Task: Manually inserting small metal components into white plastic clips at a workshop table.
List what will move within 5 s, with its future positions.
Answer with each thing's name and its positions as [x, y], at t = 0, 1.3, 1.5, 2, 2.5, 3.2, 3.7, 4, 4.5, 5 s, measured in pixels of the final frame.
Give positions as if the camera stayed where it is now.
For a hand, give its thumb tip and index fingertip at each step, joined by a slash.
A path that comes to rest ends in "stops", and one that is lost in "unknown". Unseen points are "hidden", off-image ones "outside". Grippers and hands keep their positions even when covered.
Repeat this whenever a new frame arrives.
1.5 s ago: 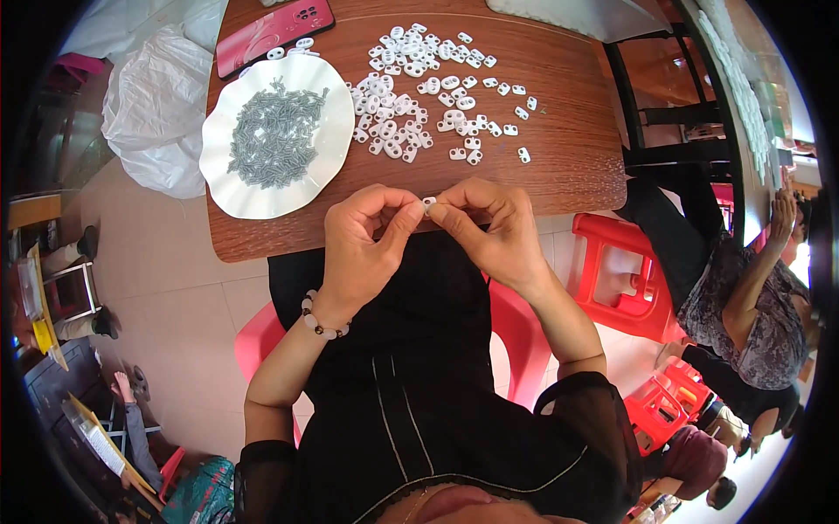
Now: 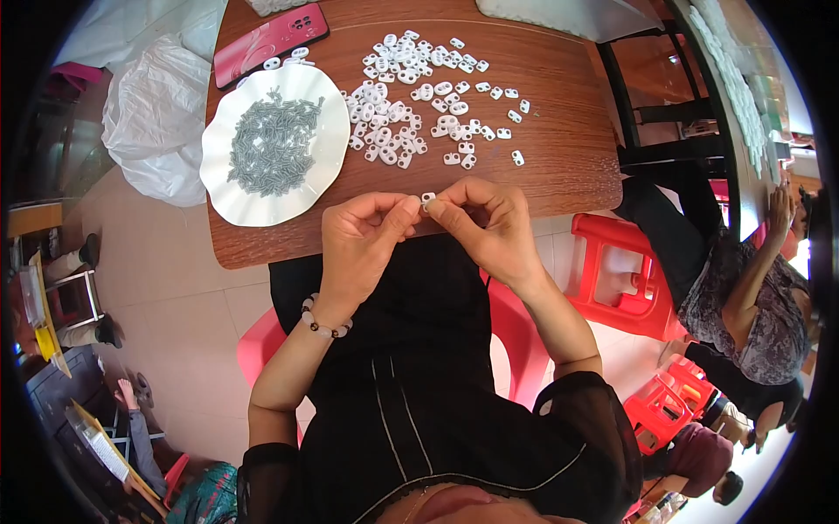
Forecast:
white plastic two-hole clip insert: [429, 199] [486, 173] [483, 170] [484, 166] [483, 161] [447, 198] [445, 211] stops
white oval plastic clip shell: hidden hidden hidden [437, 101] [422, 99] [430, 201] [417, 207] stops
left hand: [413, 204]/[420, 204] [437, 126]/[425, 118] [435, 124]/[423, 114] [444, 110]/[435, 104] [436, 109]/[431, 103] [424, 206]/[429, 201] [403, 208]/[417, 208] [404, 207]/[422, 211] [407, 209]/[425, 212] [410, 214]/[421, 211]
right hand: [437, 206]/[438, 212] [491, 183]/[484, 185] [488, 179]/[479, 183] [488, 175]/[480, 178] [489, 171]/[482, 175] [456, 205]/[448, 209] [449, 216]/[448, 224] [453, 218]/[456, 229] [454, 219]/[451, 229] [449, 218]/[448, 227]

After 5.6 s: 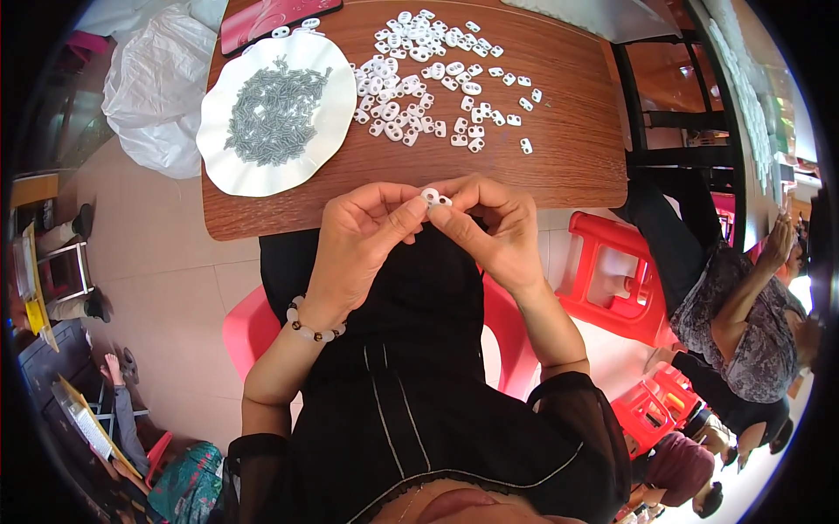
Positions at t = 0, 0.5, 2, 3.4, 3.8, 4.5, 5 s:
white plastic two-hole clip insert: [444, 202] [449, 235] [449, 206] [449, 225] [449, 226] [449, 225] hidden
white oval plastic clip shell: [430, 196] [437, 226] [439, 198] [444, 214] stops
left hand: [420, 202]/[426, 198] [428, 224]/[433, 220] [427, 198]/[434, 195] [433, 212]/[441, 214] stops
right hand: [440, 211]/[442, 214] [440, 251]/[428, 198] [443, 219]/[440, 172] [440, 238]/[430, 187] [436, 247]/[424, 201] [436, 236]/[426, 202] [434, 233]/[428, 203]

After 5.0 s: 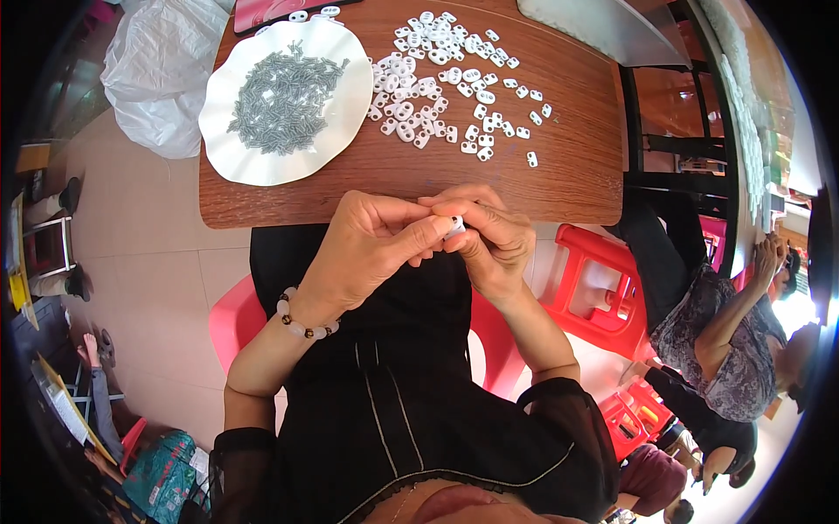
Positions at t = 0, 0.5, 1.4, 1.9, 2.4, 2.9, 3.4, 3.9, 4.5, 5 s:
white oval plastic clip shell: [455, 225] [455, 209] [459, 181] [464, 183] [466, 172] [583, 50] hidden hidden hidden hidden
left hand: [445, 224]/[453, 223] [442, 207]/[451, 215] [447, 180]/[453, 183] [452, 177]/[458, 184] [454, 170]/[457, 177] [423, 150]/[427, 185] [440, 167]/[436, 196] [441, 170]/[435, 197] stops
right hand: [441, 239]/[437, 207] [457, 224]/[437, 184] [462, 191]/[442, 162] [468, 191]/[446, 167] [469, 187]/[450, 152] [584, 55]/[580, 35] outside [516, 82]/[517, 79] [495, 60]/[493, 53] [480, 54]/[486, 50]

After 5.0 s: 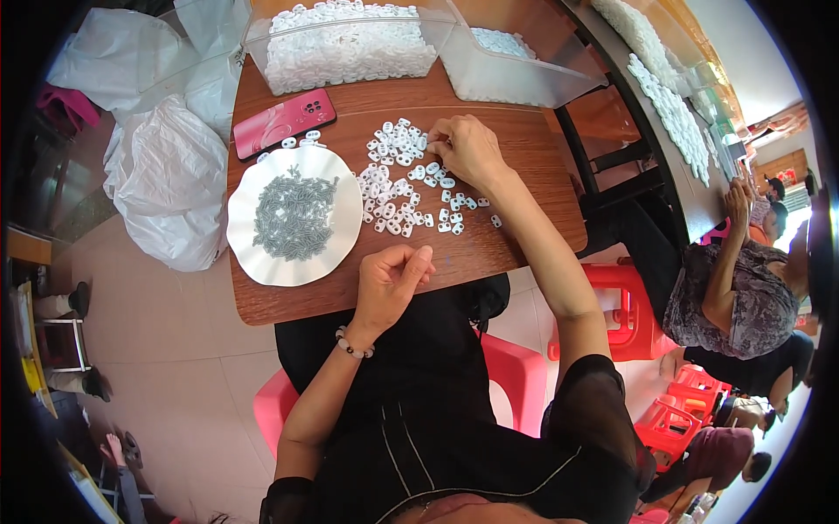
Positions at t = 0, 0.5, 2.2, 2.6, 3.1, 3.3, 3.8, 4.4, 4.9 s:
small metal springs: hidden hidden hidden [302, 200] [312, 209] hidden hidden hidden [324, 227]
left hand: [428, 252]/[430, 273] [427, 252]/[430, 271] [291, 192]/[289, 194] [293, 201]/[304, 200] [306, 206]/[313, 212] [305, 205]/[313, 220] [306, 215]/[300, 203] [303, 210]/[306, 228] [315, 219]/[325, 246]
right hand: [436, 146]/[439, 141] [438, 149]/[439, 142] [434, 242]/[432, 238] [368, 211]/[363, 206] [325, 216]/[330, 213] [323, 219]/[327, 215] [326, 203]/[326, 221] [321, 217]/[325, 217] [335, 233]/[339, 223]

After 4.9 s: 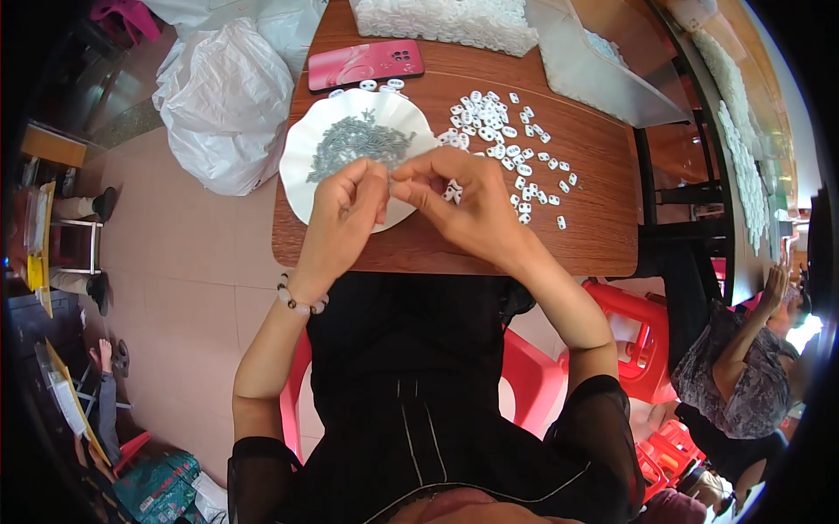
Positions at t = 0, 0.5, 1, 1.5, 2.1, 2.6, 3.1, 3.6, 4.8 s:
white plastic two-hole clip insert: hidden hidden hidden hidden [481, 262] [491, 247] stops
small metal springs: [391, 181] [424, 207] [455, 231] [482, 254] [481, 254] [481, 254] hidden hidden [479, 253]
left hand: [383, 169]/[386, 201] [464, 251]/[469, 263] [459, 256]/[467, 266] [472, 252]/[479, 254] [472, 256]/[478, 257] [470, 256]/[475, 252] [474, 257]/[477, 254] [475, 260]/[478, 256] [470, 254]/[477, 255]
right hand: [403, 190]/[409, 180] [484, 267]/[488, 264] [485, 272]/[483, 260] [492, 253]/[489, 247] [493, 265]/[497, 264] [500, 253]/[495, 252] [500, 256]/[495, 258] stops

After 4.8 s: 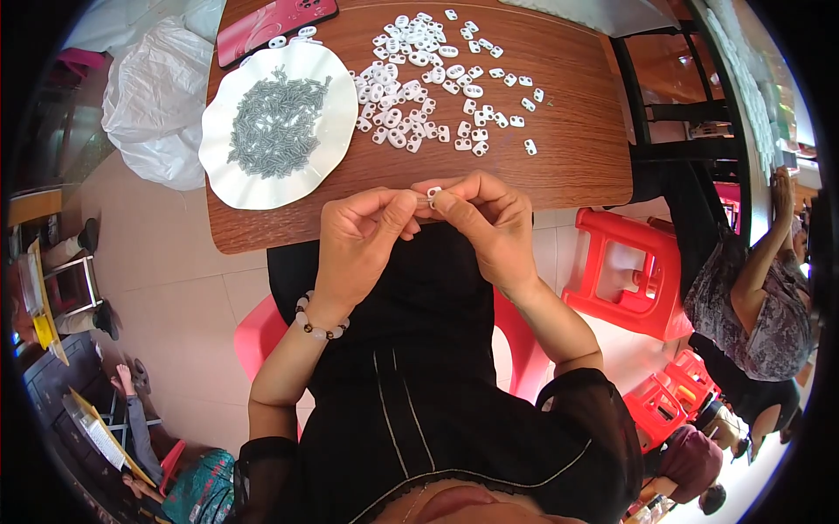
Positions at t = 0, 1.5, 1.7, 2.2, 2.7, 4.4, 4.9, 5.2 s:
white plastic two-hole clip insert: [434, 194] [442, 193] [447, 192] [446, 195] [443, 189] [518, 173] [487, 200] [470, 211]
white oval plastic clip shell: hidden hidden hidden hidden hidden [477, 172] [461, 184] [448, 193]
small metal springs: [425, 199] [433, 200] [436, 198] hidden hidden hidden [475, 208] [469, 206]
left hand: [413, 202]/[426, 202] [402, 197]/[422, 206] [410, 201]/[424, 204] [425, 202]/[434, 201] [417, 194]/[429, 196] [473, 164]/[476, 158] [461, 211]/[463, 221] [443, 197]/[455, 192]
right hand: [446, 198]/[440, 205] [454, 196]/[451, 205] [459, 196]/[455, 205] [456, 200]/[455, 206] [455, 194]/[450, 201] [529, 178]/[516, 182] [501, 202]/[493, 210] [478, 215]/[478, 220]

